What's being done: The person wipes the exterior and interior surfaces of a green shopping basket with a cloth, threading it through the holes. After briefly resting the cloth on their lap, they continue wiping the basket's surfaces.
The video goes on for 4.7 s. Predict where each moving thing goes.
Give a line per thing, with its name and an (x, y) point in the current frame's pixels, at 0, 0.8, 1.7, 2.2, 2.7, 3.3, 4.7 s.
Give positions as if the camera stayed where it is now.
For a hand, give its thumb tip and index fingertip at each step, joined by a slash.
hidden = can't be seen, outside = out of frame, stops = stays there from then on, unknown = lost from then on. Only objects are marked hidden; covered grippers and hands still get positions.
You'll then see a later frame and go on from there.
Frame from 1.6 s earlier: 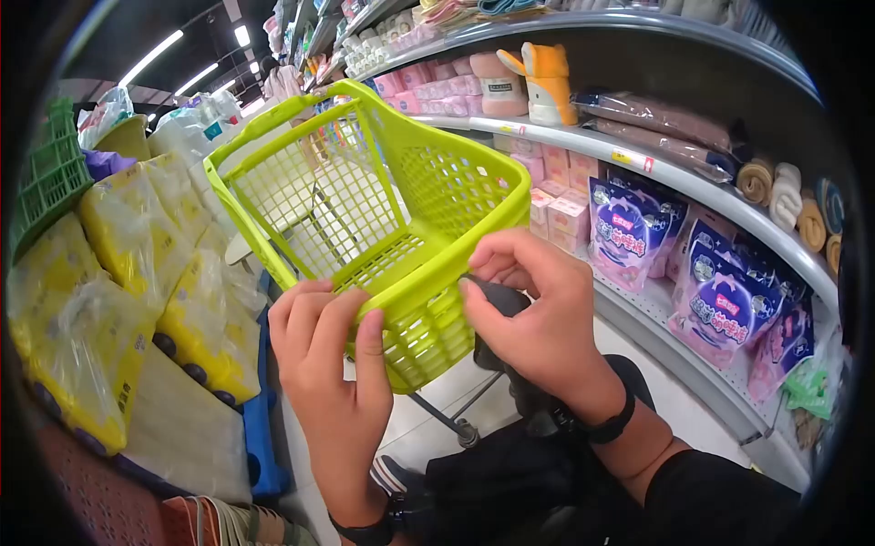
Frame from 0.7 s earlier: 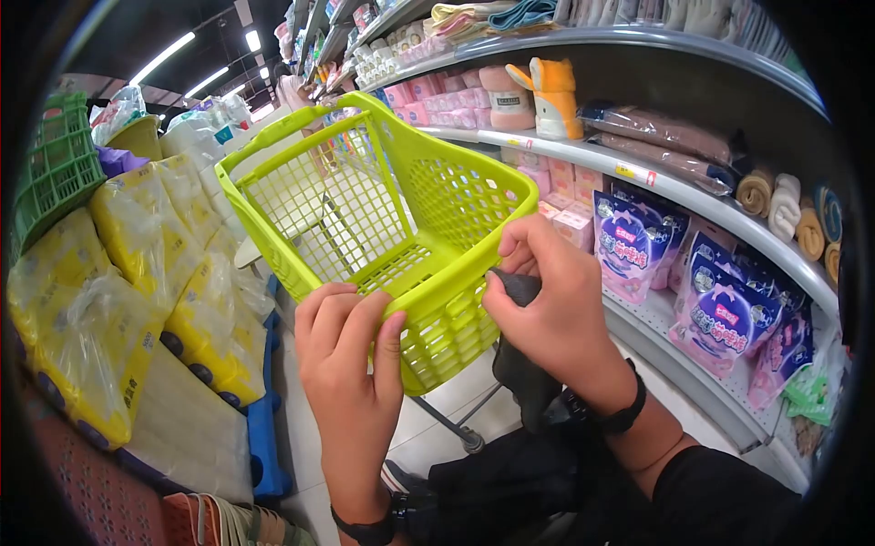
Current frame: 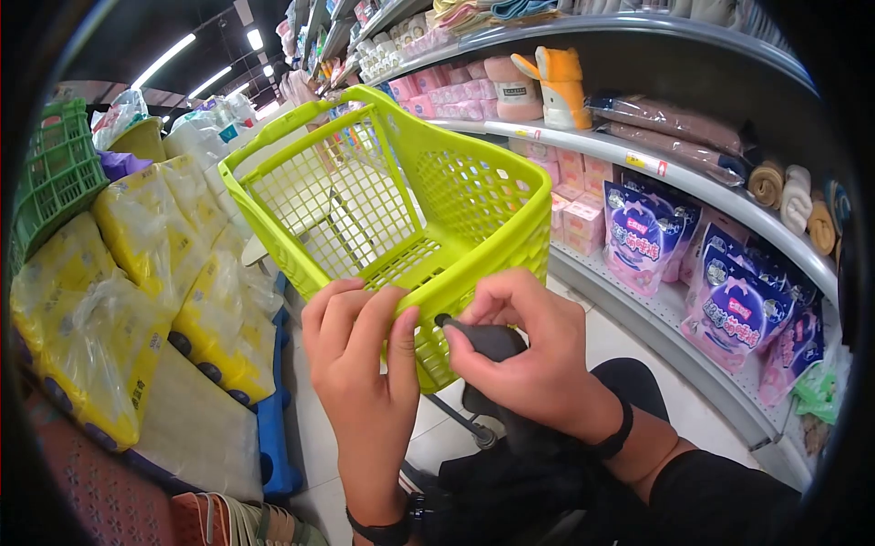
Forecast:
green shopping basket cart: (396, 235) (376, 245) (395, 246) (420, 234) (404, 235) (389, 248) (384, 246)
gray and purple cloth: (492, 366) (489, 380) (565, 328) (559, 314) (549, 287) (542, 321) (532, 356)
left hand: (407, 313)/(395, 296) (418, 311)/(406, 294) (377, 340)/(364, 332) (404, 306)/(395, 318) (422, 296)/(405, 307) (420, 300)/(399, 310) (413, 307)/(390, 316)
right hand: (456, 334)/(477, 306) (459, 319)/(463, 283) (547, 255)/(559, 235) (534, 282)/(534, 264) (525, 269)/(529, 251) (521, 270)/(534, 241) (511, 289)/(514, 273)

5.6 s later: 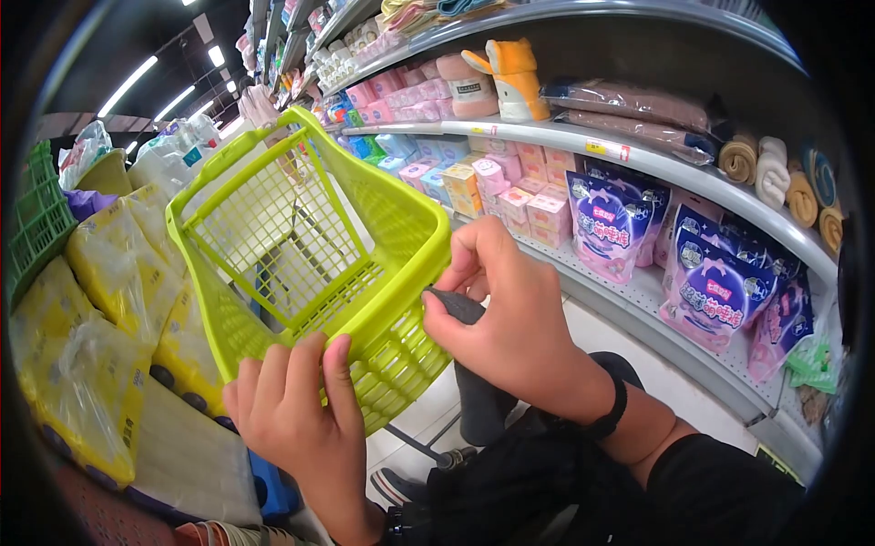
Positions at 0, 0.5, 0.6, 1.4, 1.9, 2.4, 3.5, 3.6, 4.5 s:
green shopping basket cart: (321, 273) (309, 280) (309, 279) (315, 282) (316, 282) (320, 279) (320, 276) (320, 274) (367, 216)
gray and purple cloth: (476, 366) (502, 350) (512, 347) (477, 346) (477, 365) (485, 348) (485, 341) (490, 339) (489, 274)
left hand: (330, 341)/(318, 350) (338, 340)/(316, 349) (329, 343)/(312, 354) (329, 346)/(307, 356) (325, 344)/(307, 354) (323, 348)/(302, 356) (319, 352)/(302, 362) (320, 352)/(302, 361) (419, 277)/(433, 264)
right hand: (434, 300)/(455, 265) (466, 273)/(493, 246) (477, 271)/(502, 243) (453, 303)/(447, 281) (461, 302)/(440, 276) (468, 294)/(455, 280) (473, 302)/(465, 287) (474, 307)/(465, 291) (471, 284)/(469, 262)

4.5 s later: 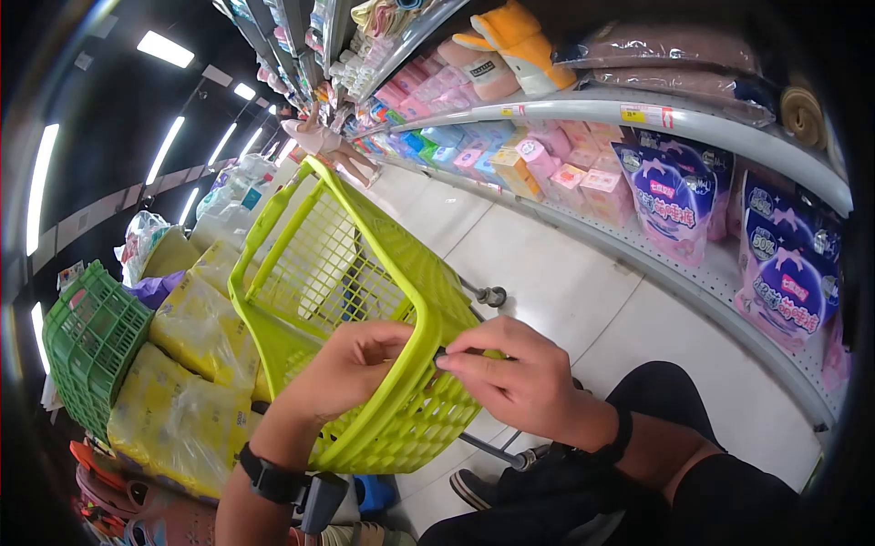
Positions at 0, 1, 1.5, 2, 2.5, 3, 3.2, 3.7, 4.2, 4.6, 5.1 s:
green shopping basket cart: (358, 317) (345, 323) (336, 338) (341, 344) (339, 349) (344, 346) (343, 345) (333, 361) (353, 361) (354, 360) (358, 355)
gray and purple cloth: (479, 360) (483, 357) (493, 365) (528, 340) (498, 369) (499, 372) (494, 368) (479, 381) (501, 367) (502, 362) (514, 359)
left hand: (416, 364)/(434, 342) (430, 336)/(438, 333) (383, 331)/(368, 310) (354, 319)/(383, 315) (346, 313)/(388, 323) (377, 315)/(397, 336) (386, 326)/(406, 345) (400, 348)/(422, 359) (427, 333)/(449, 343) (444, 339)/(451, 356) (447, 350)/(449, 351)
right hand: (466, 366)/(448, 361) (474, 391)/(483, 336) (493, 366)/(489, 359) (522, 335)/(514, 332) (486, 365)/(470, 328) (468, 386)/(468, 372) (465, 379)/(459, 359) (454, 379)/(452, 365) (472, 358)/(467, 342) (469, 350)/(475, 339) (483, 375)/(484, 333)

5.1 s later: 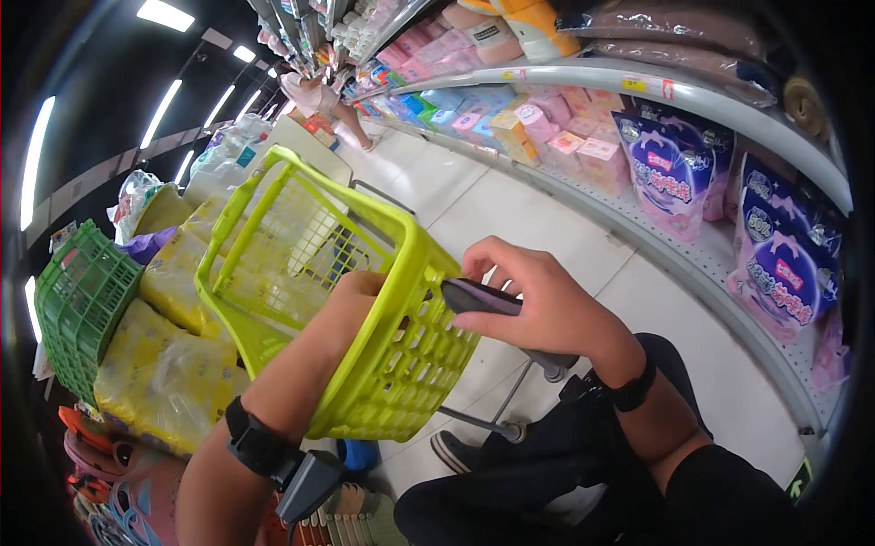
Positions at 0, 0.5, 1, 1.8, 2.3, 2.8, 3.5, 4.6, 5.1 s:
green shopping basket cart: (339, 293) (336, 298) (353, 275) (356, 269) (356, 261) (355, 265) (355, 265) (355, 257) (353, 256)
gray and purple cloth: (498, 303) (461, 308) (459, 329) (489, 322) (503, 317) (470, 324) (471, 314) (476, 306) (467, 322)
left hand: (430, 292)/(433, 295) (415, 299)/(422, 296) (407, 313)/(419, 300) (424, 299)/(444, 278) (379, 267)/(400, 277) (394, 277)/(399, 290) (410, 271)/(430, 280) (408, 228)/(415, 237) (382, 267)/(382, 265)
right hand: (465, 317)/(469, 274) (446, 312)/(445, 288) (445, 328)/(451, 304) (477, 319)/(477, 309) (500, 314)/(492, 302) (459, 336)/(450, 317) (442, 310)/(452, 294) (451, 311)/(464, 285) (450, 349)/(473, 304)

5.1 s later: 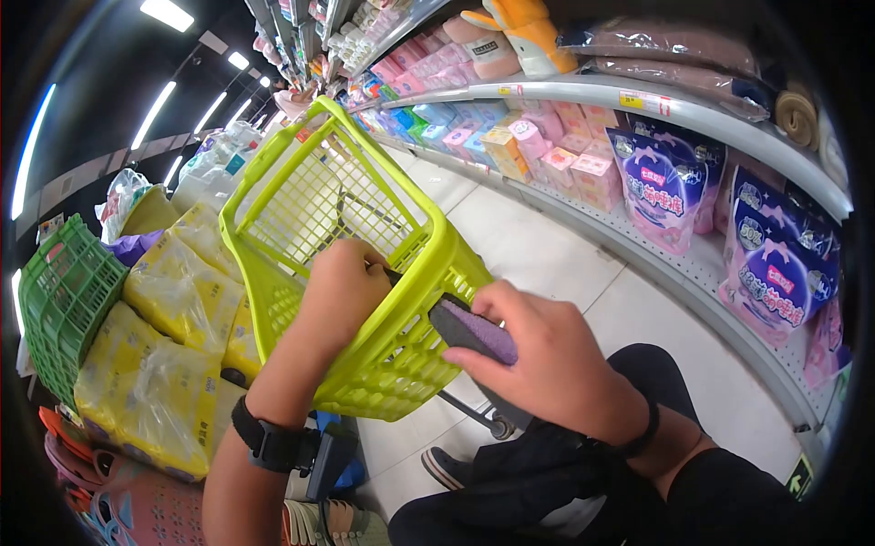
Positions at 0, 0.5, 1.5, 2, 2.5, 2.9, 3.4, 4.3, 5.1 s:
gray and purple cloth: (473, 332) (459, 309) (469, 317) (458, 303) (462, 315) (496, 317) (531, 312) (549, 261) (578, 263)
left hand: (384, 275)/(382, 274) (333, 214)/(339, 218) (416, 261)/(418, 255) (384, 235)/(378, 230) (381, 243)/(385, 252) (382, 255)/(387, 266) (391, 267)/(392, 279) (373, 220)/(407, 239) (460, 292)/(460, 250)
right hand: (460, 359)/(484, 312) (456, 350)/(477, 282) (452, 325)/(461, 296) (452, 324)/(445, 284) (471, 326)/(450, 311) (524, 310)/(496, 303) (593, 305)/(570, 289) (629, 253)/(612, 214) (655, 235)/(624, 193)

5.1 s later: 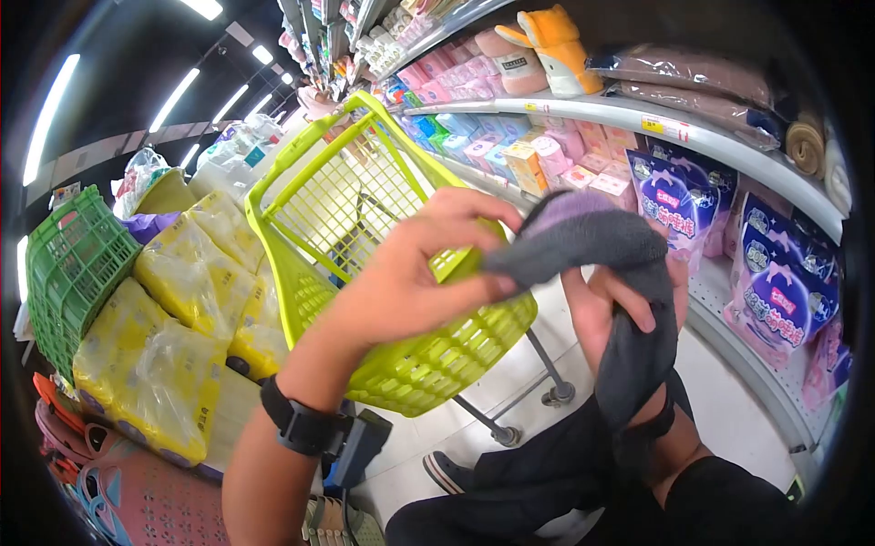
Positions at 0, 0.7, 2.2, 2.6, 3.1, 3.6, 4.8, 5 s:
green shopping basket cart: (383, 259) (383, 259) (422, 246) (422, 245) (436, 237) (439, 235) (410, 238) (413, 233)
gray and purple cloth: (608, 266) (538, 279) (560, 297) (556, 300) (574, 288) (563, 292) (539, 310) (541, 313)
left hand: (501, 287)/(503, 248) (506, 265)/(507, 237) (501, 206)/(499, 218) (503, 227)/(503, 231) (518, 260)/(520, 242) (521, 210)/(528, 245) (480, 273)/(493, 287) (488, 276)/(502, 281)
right hand: (674, 246)/(650, 207) (509, 310)/(526, 232) (530, 289)/(543, 263) (531, 287)/(542, 264) (545, 276)/(561, 262) (542, 280)/(556, 266) (509, 318)/(518, 288) (512, 317)/(519, 289)

